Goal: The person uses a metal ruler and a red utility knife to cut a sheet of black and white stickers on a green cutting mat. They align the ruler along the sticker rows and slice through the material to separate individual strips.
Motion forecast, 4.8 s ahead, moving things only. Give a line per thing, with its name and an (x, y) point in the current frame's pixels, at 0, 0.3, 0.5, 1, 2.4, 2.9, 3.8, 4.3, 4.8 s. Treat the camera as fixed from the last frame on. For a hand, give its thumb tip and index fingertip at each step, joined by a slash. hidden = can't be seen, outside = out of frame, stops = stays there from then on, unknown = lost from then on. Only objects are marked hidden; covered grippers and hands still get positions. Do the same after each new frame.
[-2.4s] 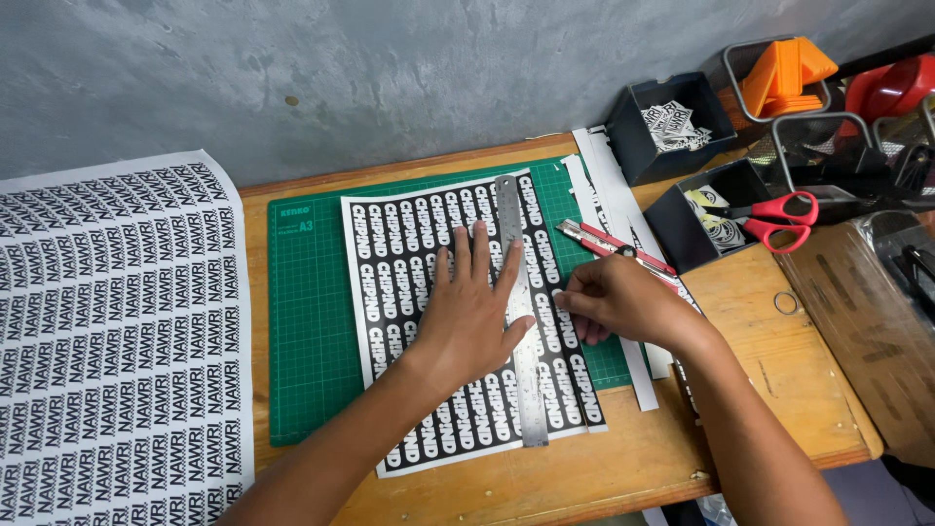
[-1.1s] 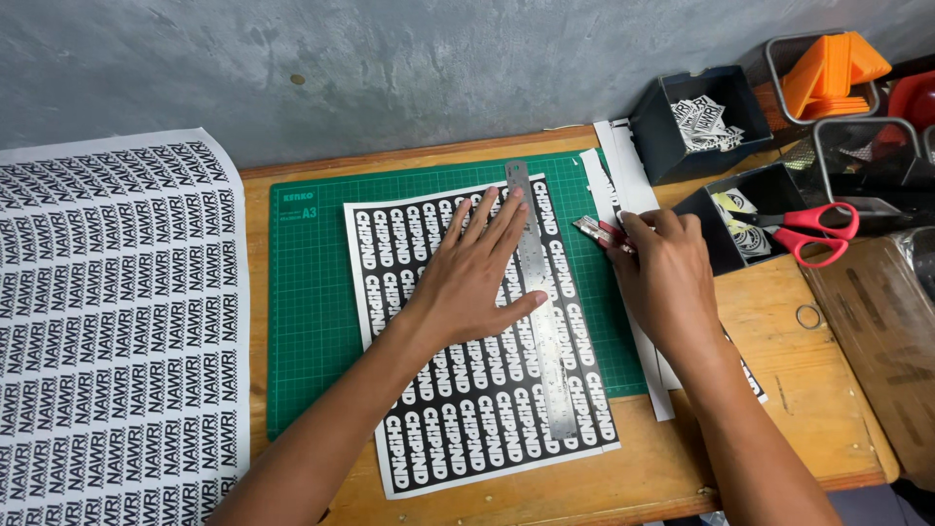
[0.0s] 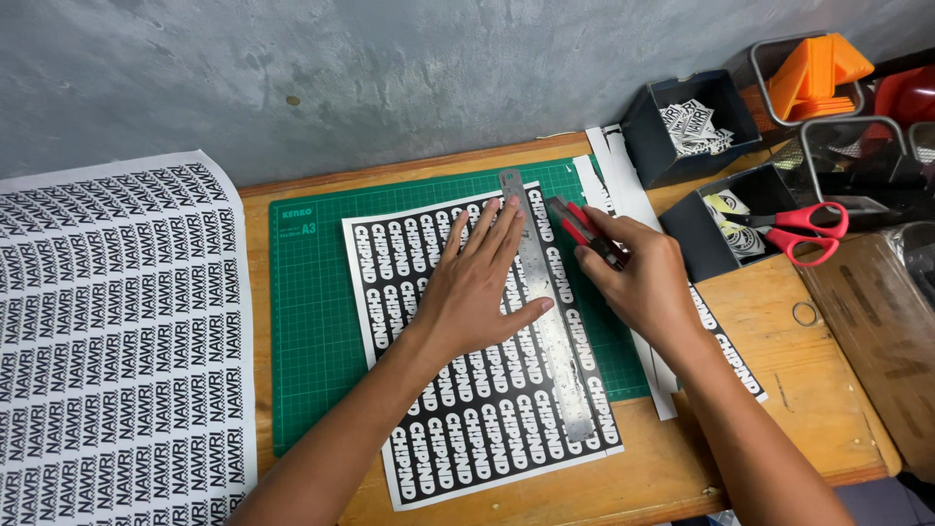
black and white CHIPND sticker sheet: (479, 339) (480, 340) (479, 340) (477, 340) (472, 344) (472, 346) (479, 339) (478, 317) (481, 313)
metal ruler: (544, 300) (542, 301) (543, 301) (542, 302) (533, 310) (533, 311) (533, 298) (534, 283) (535, 279)
red utility knife: (592, 237) (560, 219) (551, 216) (542, 214) (605, 219) (610, 251) (564, 241) (567, 230) (568, 227)
CHIPND sticker strip: hidden hidden hidden hidden (616, 297) (617, 298) (657, 277) stops
left hand: (554, 302)/(523, 215) (551, 304)/(522, 215) (551, 306)/(521, 215) (549, 309)/(521, 216) (541, 321)/(524, 251) (540, 357)/(511, 243) (552, 343)/(509, 235) (548, 327)/(514, 215) (546, 324)/(516, 211)
right hand: (582, 252)/(587, 210) (561, 235)/(556, 188) (555, 234)/(548, 187) (557, 247)/(547, 195) (604, 252)/(614, 213) (613, 291)/(621, 251) (555, 270)/(575, 249) (555, 254)/(577, 241) (554, 249)/(578, 238)

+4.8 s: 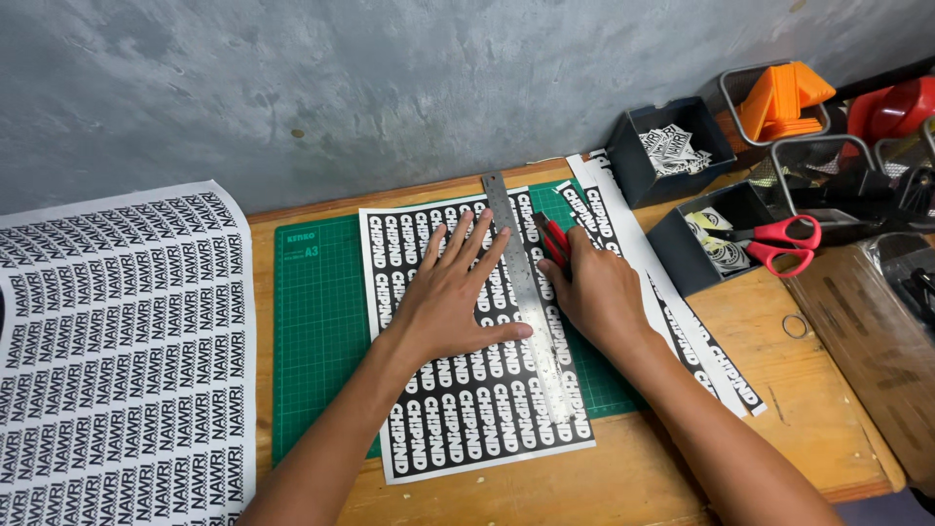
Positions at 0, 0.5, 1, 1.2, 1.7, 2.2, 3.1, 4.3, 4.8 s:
metal ruler: (526, 295) (526, 295) (528, 310) (531, 316) (532, 312) (528, 306) stops
red utility knife: (558, 245) (557, 246) (555, 245) (556, 246) (555, 240) (534, 242) stops
left hand: (537, 338)/(507, 231) (536, 336)/(508, 229) (535, 345)/(512, 249) (546, 356)/(516, 256) (548, 351)/(519, 252) (542, 341)/(511, 248) (539, 338)/(514, 244) stops
right hand: (545, 267)/(569, 256) (545, 266)/(568, 257) (546, 268)/(568, 258) (547, 267)/(568, 259) (549, 265)/(565, 250) (539, 272)/(540, 238) (538, 279)/(536, 250) stops

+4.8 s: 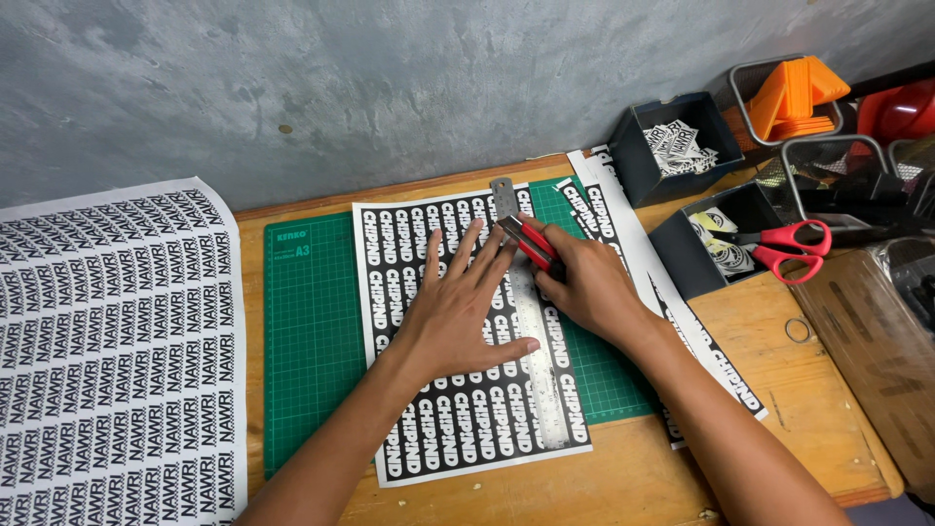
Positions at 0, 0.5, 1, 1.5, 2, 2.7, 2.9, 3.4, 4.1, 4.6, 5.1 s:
red utility knife: (535, 245) (536, 246) (543, 247) (543, 248) (543, 247) (559, 231) stops
right hand: (537, 281)/(538, 255) (537, 278)/(543, 257) (537, 282)/(552, 259) (535, 285)/(551, 261) (536, 281)/(551, 261) (533, 273)/(563, 249) stops

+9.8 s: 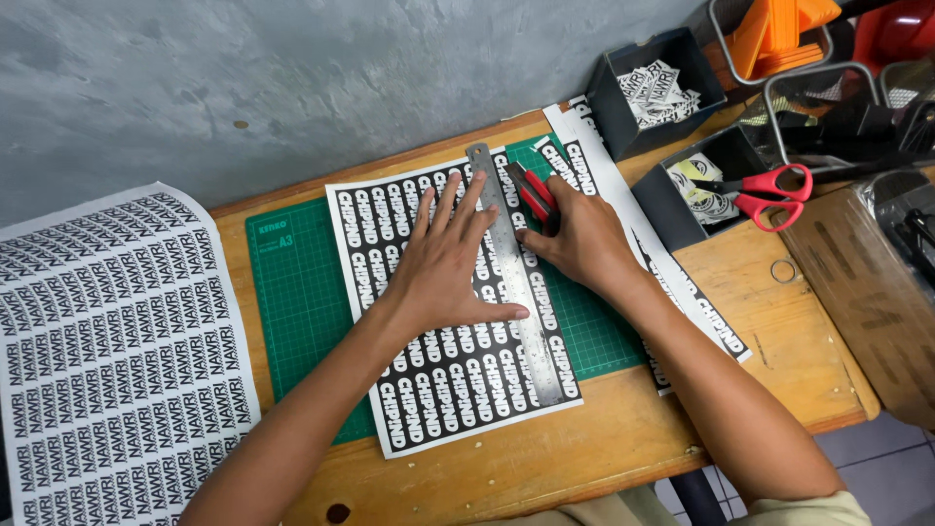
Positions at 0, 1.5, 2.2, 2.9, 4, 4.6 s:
red utility knife: (536, 196) (524, 176) (508, 166) (504, 168) (510, 189) (517, 201)
left hand: (534, 316)/(494, 214) (524, 291)/(496, 197) stops
right hand: (526, 237)/(544, 211) (525, 196)/(524, 153) (513, 180)/(508, 166) (516, 184)/(509, 162) (527, 211)/(518, 189) (530, 223)/(522, 193)

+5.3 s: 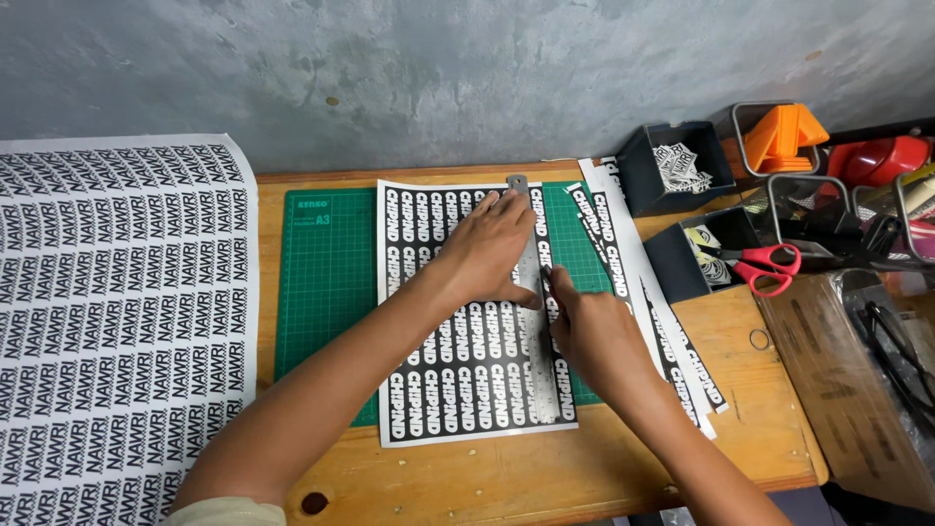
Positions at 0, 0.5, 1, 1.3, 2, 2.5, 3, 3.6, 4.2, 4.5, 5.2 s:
red utility knife: (552, 295) (552, 312) (556, 331) (556, 347) (561, 382) (561, 400) (564, 406) (567, 416) (571, 242) (567, 228) (571, 233)
left hand: (537, 309)/(527, 224) (532, 303)/(529, 267) (542, 337)/(530, 272) (517, 322)/(534, 317) (528, 357)/(540, 362) (527, 386)/(538, 369) (542, 393)/(538, 368) (547, 397)/(541, 363) (464, 267)/(444, 215) (414, 228)/(361, 181) (409, 218)/(401, 254)
right hand: (566, 320)/(557, 274) (570, 340)/(559, 294) (575, 367)/(561, 313) (570, 383)/(565, 321) (579, 414)/(572, 351) (589, 457)/(576, 386) (583, 464)/(577, 397) (585, 469)/(577, 408) (555, 268)/(576, 239) (552, 251)/(570, 237) (557, 258)/(576, 245)

